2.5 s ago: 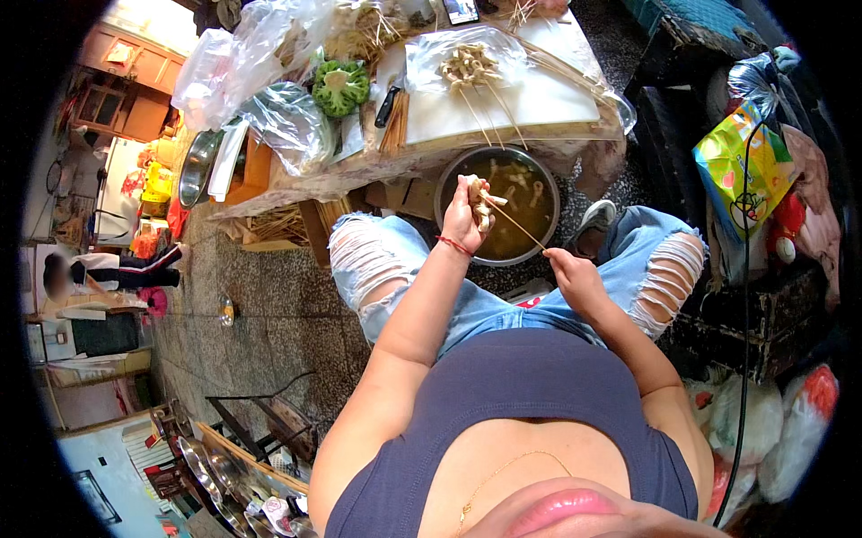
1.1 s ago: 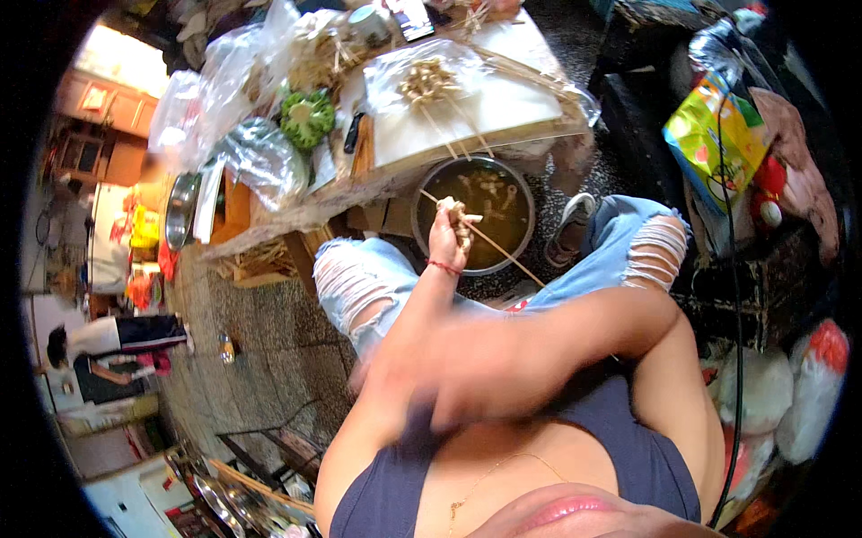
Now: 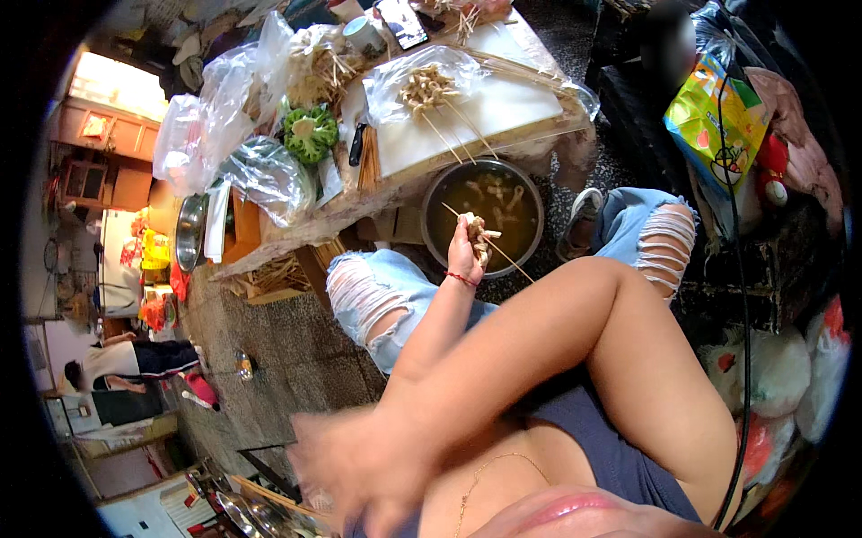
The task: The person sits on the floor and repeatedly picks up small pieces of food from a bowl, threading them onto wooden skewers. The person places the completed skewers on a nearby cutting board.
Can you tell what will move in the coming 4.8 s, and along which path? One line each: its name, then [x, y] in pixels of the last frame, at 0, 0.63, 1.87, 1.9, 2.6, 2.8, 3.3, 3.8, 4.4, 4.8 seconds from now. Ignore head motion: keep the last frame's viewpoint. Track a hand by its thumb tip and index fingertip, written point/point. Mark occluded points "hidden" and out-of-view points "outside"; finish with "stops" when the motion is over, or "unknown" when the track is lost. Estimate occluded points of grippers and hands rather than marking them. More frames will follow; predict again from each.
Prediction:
wooden skewer: [493, 246] [488, 248] [502, 230] [501, 231] [493, 234] [493, 238] [494, 238] [492, 241] [478, 230] [485, 225]
pale knotted food piece: [482, 234] [472, 235] [525, 244] [524, 246] [521, 248] [522, 251] [521, 249] [511, 248] [497, 237] [505, 236]
pale knotted food piece: hidden hidden [460, 217] [460, 216] [452, 211] [453, 212] [456, 214] [464, 222] [472, 220] [479, 222]
pale knotted food piece: hidden hidden [461, 250] [460, 252] [454, 247] [453, 250] [451, 249] [456, 256] [450, 241] [447, 232]
left hand: [459, 216]/[476, 220] [448, 217]/[464, 221] [456, 228]/[455, 207] [457, 230]/[456, 208] [440, 217]/[457, 211] [439, 217]/[461, 214] [441, 217]/[460, 219] [455, 219]/[471, 219] [462, 217]/[481, 218] [433, 226]/[439, 216]
right hand: [391, 532]/[338, 510] [485, 483]/[467, 468] [536, 252]/[534, 251] [538, 255]/[535, 254] [536, 260]/[535, 256] [537, 260]/[536, 256] [536, 258]/[537, 254] [527, 258]/[525, 255] [507, 245]/[505, 244] [514, 246]/[513, 246]

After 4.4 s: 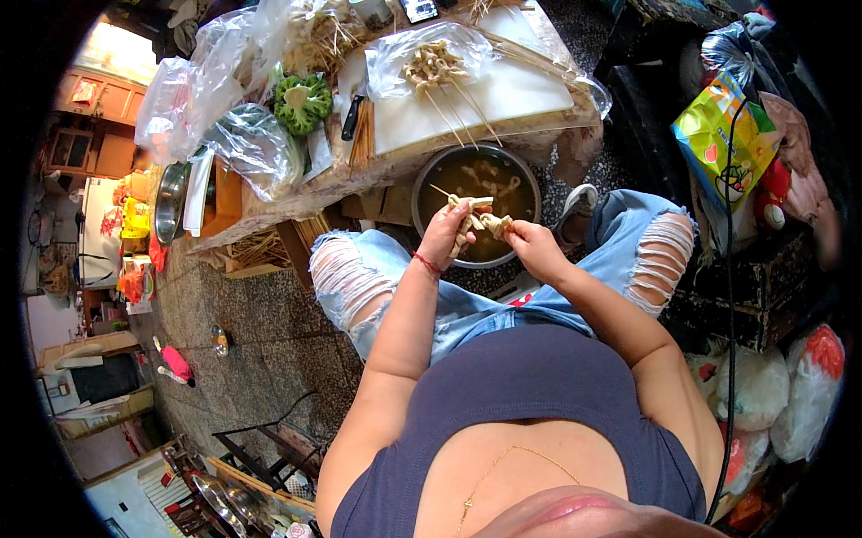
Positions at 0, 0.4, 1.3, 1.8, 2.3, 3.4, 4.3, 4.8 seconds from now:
wooden skewer: [478, 215] [486, 211] [485, 229] [483, 231] [479, 225] [467, 219] [464, 226] [467, 207]
pale knotted food piece: [497, 225] [505, 224] [511, 243] [504, 243] [493, 236] [473, 223] [470, 230] [463, 203]
pale knotted food piece: [473, 204] [479, 207] [483, 228] [476, 226] [471, 218] [453, 200] [449, 211] [450, 184]
pale knotted food piece: [447, 223] [443, 213] [438, 200] [437, 197] [443, 196] [430, 185] [425, 194] [435, 167]
left hand: [464, 200]/[482, 203] [429, 206]/[436, 195] [430, 195]/[447, 191] [430, 194]/[446, 192] [441, 196]/[459, 192] [437, 195]/[455, 191] [422, 191]/[437, 192] [472, 207]/[480, 198]
right hand: [507, 235]/[504, 233] [514, 235]/[512, 235] [522, 253]/[522, 253] [516, 253]/[518, 253] [504, 248]/[508, 249] [491, 242]/[490, 239] [486, 248]/[484, 244] [487, 231]/[483, 227]

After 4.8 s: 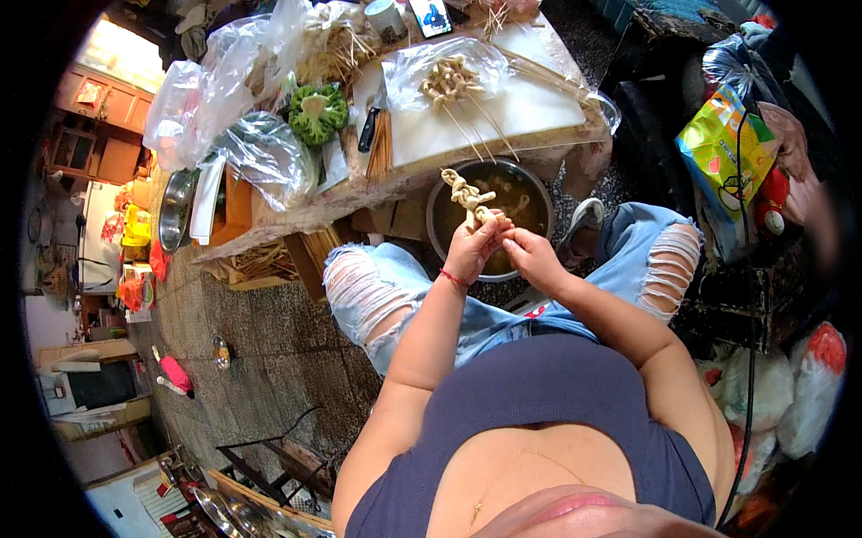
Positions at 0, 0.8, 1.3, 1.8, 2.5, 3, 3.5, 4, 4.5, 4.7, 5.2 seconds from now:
wooden skewer: [485, 221] [480, 108] hidden hidden hidden hidden hidden hidden hidden hidden hidden
bunch of wooden skewers: hidden hidden hidden hidden [482, 33] outside [547, 128] [560, 192] [531, 198] [524, 205] [529, 212]
pale knotted food piece: hidden hidden hidden hidden hidden hidden hidden hidden [495, 203] [476, 203] [471, 198]
left hand: [490, 220]/[497, 211] [479, 214]/[480, 209] [486, 220]/[486, 217] [500, 217]/[500, 218] [500, 217]/[501, 215] [499, 217]/[499, 216] [482, 234]/[472, 216] [502, 222]/[492, 212] [493, 207]/[497, 205] [467, 201]/[481, 199] [451, 191]/[475, 189]
right hand: [505, 243]/[500, 240] [475, 129]/[472, 129] [490, 59]/[494, 60] [519, 62]/[517, 60] [490, 34]/[489, 33] outside/[502, 1] [567, 165]/[556, 166] [573, 220]/[562, 223] [552, 244]/[560, 244] [546, 250]/[541, 246] [558, 255]/[553, 252]

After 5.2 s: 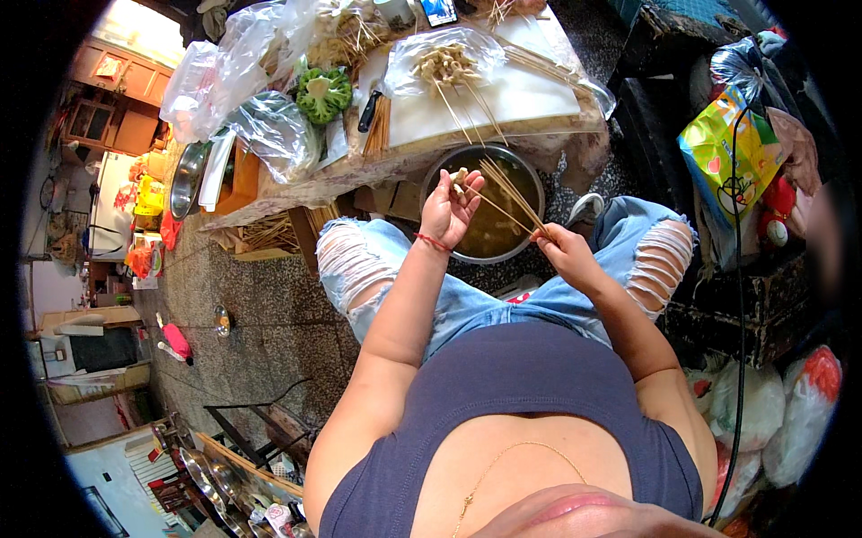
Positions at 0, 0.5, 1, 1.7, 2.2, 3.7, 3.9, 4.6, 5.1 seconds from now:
bunch of wooden skewers: [515, 196] [508, 195] [506, 186] [522, 171] [515, 178] [508, 205] [507, 201] [503, 174] [515, 171]
wooden skewer: [502, 213] [499, 210] [499, 210] [506, 180] [501, 190] [502, 209] [500, 204] [487, 182] [495, 176]
pale knotted food piece: [459, 180] [459, 180] [470, 186] [508, 185] [507, 197] [509, 218] [505, 214] [493, 190] [505, 188]
pale knotted food piece: hidden hidden hidden hidden hidden [454, 175] [459, 172] [475, 173] [489, 169]
left hand: [440, 172]/[463, 171] [445, 170]/[464, 176] [458, 175]/[477, 182] [517, 228]/[516, 217] [475, 191]/[480, 195] [442, 161]/[460, 165] [446, 158]/[466, 163] [457, 164]/[485, 160] [465, 201]/[465, 193]
right hand: [540, 241]/[536, 237] [536, 239]/[534, 234] [525, 231]/[521, 230] [539, 209]/[538, 210] [541, 221]/[539, 220] [542, 241]/[543, 239] [538, 240]/[536, 235] [523, 215]/[521, 213] [536, 212]/[533, 210]

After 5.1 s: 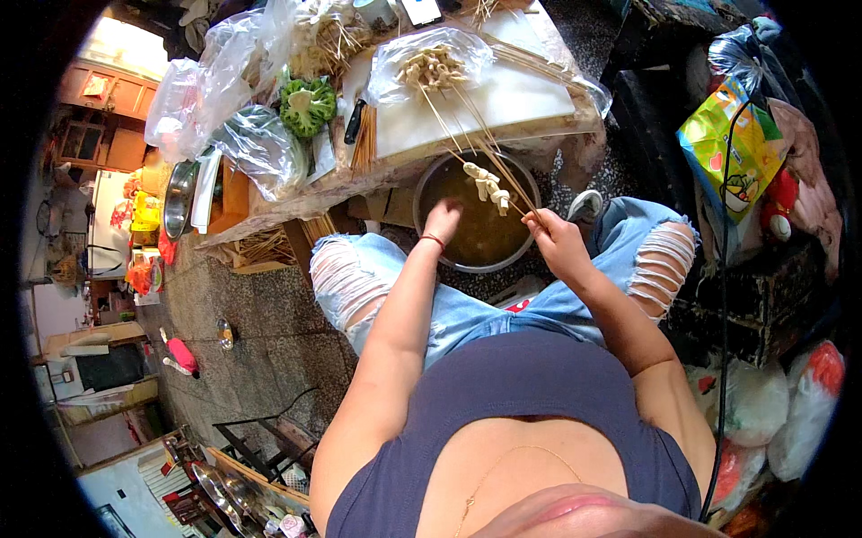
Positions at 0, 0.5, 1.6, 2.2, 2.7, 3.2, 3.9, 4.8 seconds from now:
bunch of wooden skewers: [508, 179] [488, 181] [488, 199] [526, 210] [521, 210] [519, 217] [528, 195] [510, 174]
wooden skewer: [488, 186] [473, 188] [469, 210] [504, 217] [504, 224] [500, 222] [499, 210] [487, 193]
pale knotted food piece: [498, 198] [481, 200] [482, 220] [520, 229] [515, 232] [512, 230] [509, 218] [491, 199]
pale knotted food piece: [481, 179] [464, 186] [461, 204] [502, 213] [496, 214] [492, 211] [482, 189] [467, 172]
pale knotted food piece: hidden hidden hidden [452, 183] [453, 179] [459, 184] [450, 167] [451, 151]
left hand: [459, 207]/[458, 198] [492, 227]/[488, 220] [453, 176]/[461, 187] [435, 169]/[444, 157] [431, 165]/[444, 164] [437, 165]/[456, 169] [453, 167]/[471, 167] [461, 176]/[478, 168]
right hand: [531, 222]/[529, 219] [516, 225]/[515, 222] [521, 243]/[521, 237] [559, 257]/[559, 254] [553, 258]/[551, 254] [547, 255]/[546, 251] [536, 246]/[529, 248] [521, 227]/[517, 227]

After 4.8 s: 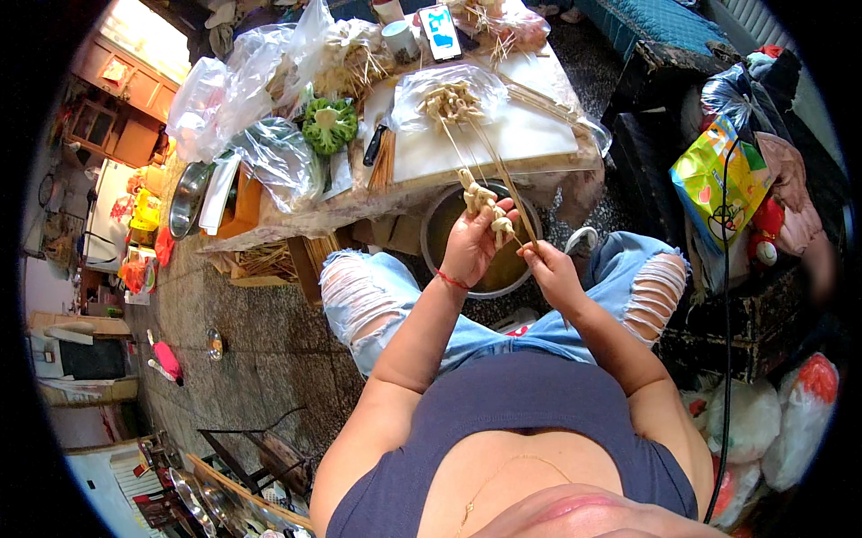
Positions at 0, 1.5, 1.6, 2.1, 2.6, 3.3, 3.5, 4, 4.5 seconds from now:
bunch of wooden skewers: [519, 204] [562, 148] [563, 151] [564, 157] [537, 182] [509, 221] [503, 224] [508, 239] [512, 230]
wooden skewer: [498, 219] [509, 143] stops
left hand: [475, 203]/[491, 197] [480, 275]/[484, 265] [477, 273]/[482, 262] [469, 230]/[471, 226] [469, 229]/[472, 224] [458, 224]/[460, 226] [458, 219]/[464, 223] [448, 210]/[460, 202] [469, 234]/[471, 209]
right hand: [527, 254]/[522, 254] [565, 180]/[559, 181] [566, 187]/[560, 188] [568, 201]/[560, 200] [548, 231]/[541, 231] [535, 261]/[533, 258] [533, 262]/[533, 256] [534, 272]/[538, 269] [535, 272]/[537, 266]

